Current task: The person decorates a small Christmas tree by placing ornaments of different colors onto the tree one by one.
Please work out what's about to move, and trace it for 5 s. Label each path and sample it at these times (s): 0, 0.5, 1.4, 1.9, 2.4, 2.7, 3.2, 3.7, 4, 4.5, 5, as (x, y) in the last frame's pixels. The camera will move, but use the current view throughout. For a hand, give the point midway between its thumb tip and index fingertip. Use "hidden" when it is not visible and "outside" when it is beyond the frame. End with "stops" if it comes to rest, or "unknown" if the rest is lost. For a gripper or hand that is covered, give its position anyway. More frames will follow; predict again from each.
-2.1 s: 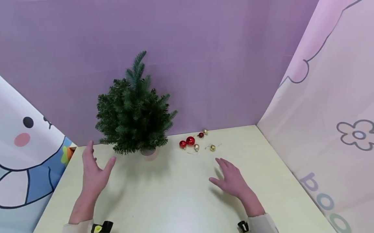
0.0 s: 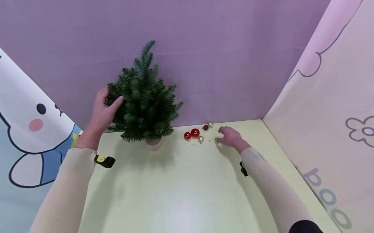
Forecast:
shiny gold ball ornament: (217, 140) (216, 138) (215, 138) (205, 144) (195, 150) (189, 148) (175, 137) (158, 119) (155, 107) (151, 101) (149, 100)
left hand: (112, 92) (114, 95) (114, 96) (114, 97) (115, 101) (116, 105) (116, 107) (115, 107) (114, 105) (113, 99) (145, 103)
right hand: (217, 135) (214, 138) (211, 141) (202, 146) (194, 151) (190, 150) (177, 139) (162, 122) (158, 109) (153, 102) (152, 101)

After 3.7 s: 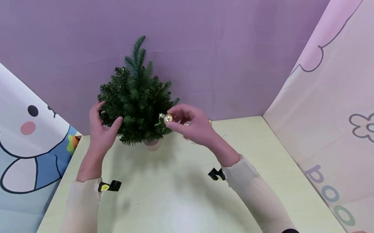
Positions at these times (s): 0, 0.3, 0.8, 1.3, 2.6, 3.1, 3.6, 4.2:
shiny gold ball ornament: (168, 118) (163, 106) (157, 100) (154, 99) (152, 112) (150, 110) (153, 106) (150, 102)
left hand: (111, 110) (110, 109) (109, 101) (145, 102) (144, 98) (141, 99) (140, 95) (139, 92)
right hand: (167, 121) (161, 108) (155, 101) (153, 100) (147, 104) (149, 100) (148, 93) (144, 89)

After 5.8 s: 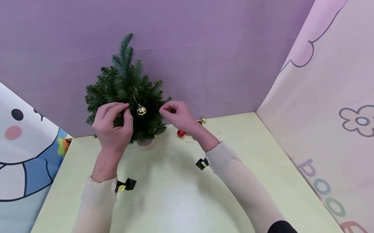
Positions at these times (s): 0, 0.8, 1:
left hand: (125, 105) (112, 109) (113, 110)
right hand: (159, 111) (191, 123) (193, 125)

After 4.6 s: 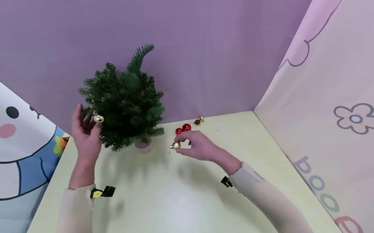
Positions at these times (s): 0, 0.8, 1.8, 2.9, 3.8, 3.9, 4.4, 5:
pale gold ball ornament: (176, 145) (152, 139) (141, 115) (151, 118) (153, 128) (151, 127) (144, 128) (143, 118)
left hand: (88, 114) (85, 113) (127, 120) (128, 107) (140, 115) (138, 116) (136, 115) (132, 111)
right hand: (174, 148) (150, 143) (138, 117) (148, 120) (144, 118) (144, 117) (140, 118) (138, 107)

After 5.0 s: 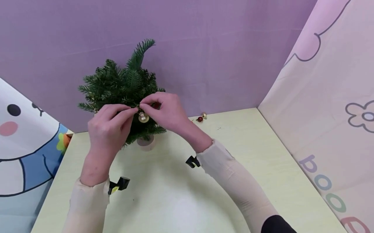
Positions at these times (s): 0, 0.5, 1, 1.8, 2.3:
left hand: (133, 110) (131, 107) (133, 113) (133, 125) (130, 133)
right hand: (139, 106) (139, 103) (142, 111) (155, 126) (179, 133)

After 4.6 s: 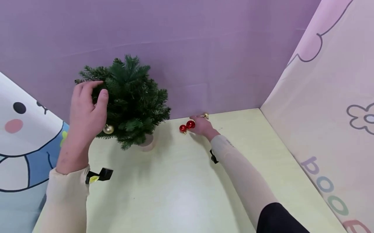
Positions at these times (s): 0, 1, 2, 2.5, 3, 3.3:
large red ball ornament: (191, 124) (193, 123) (193, 131) (185, 131) (176, 122) (170, 113)
left hand: (100, 85) (101, 90) (100, 91) (99, 90) (97, 91) (100, 94)
right hand: (188, 124) (190, 124) (191, 132) (183, 133) (175, 123) (168, 114)

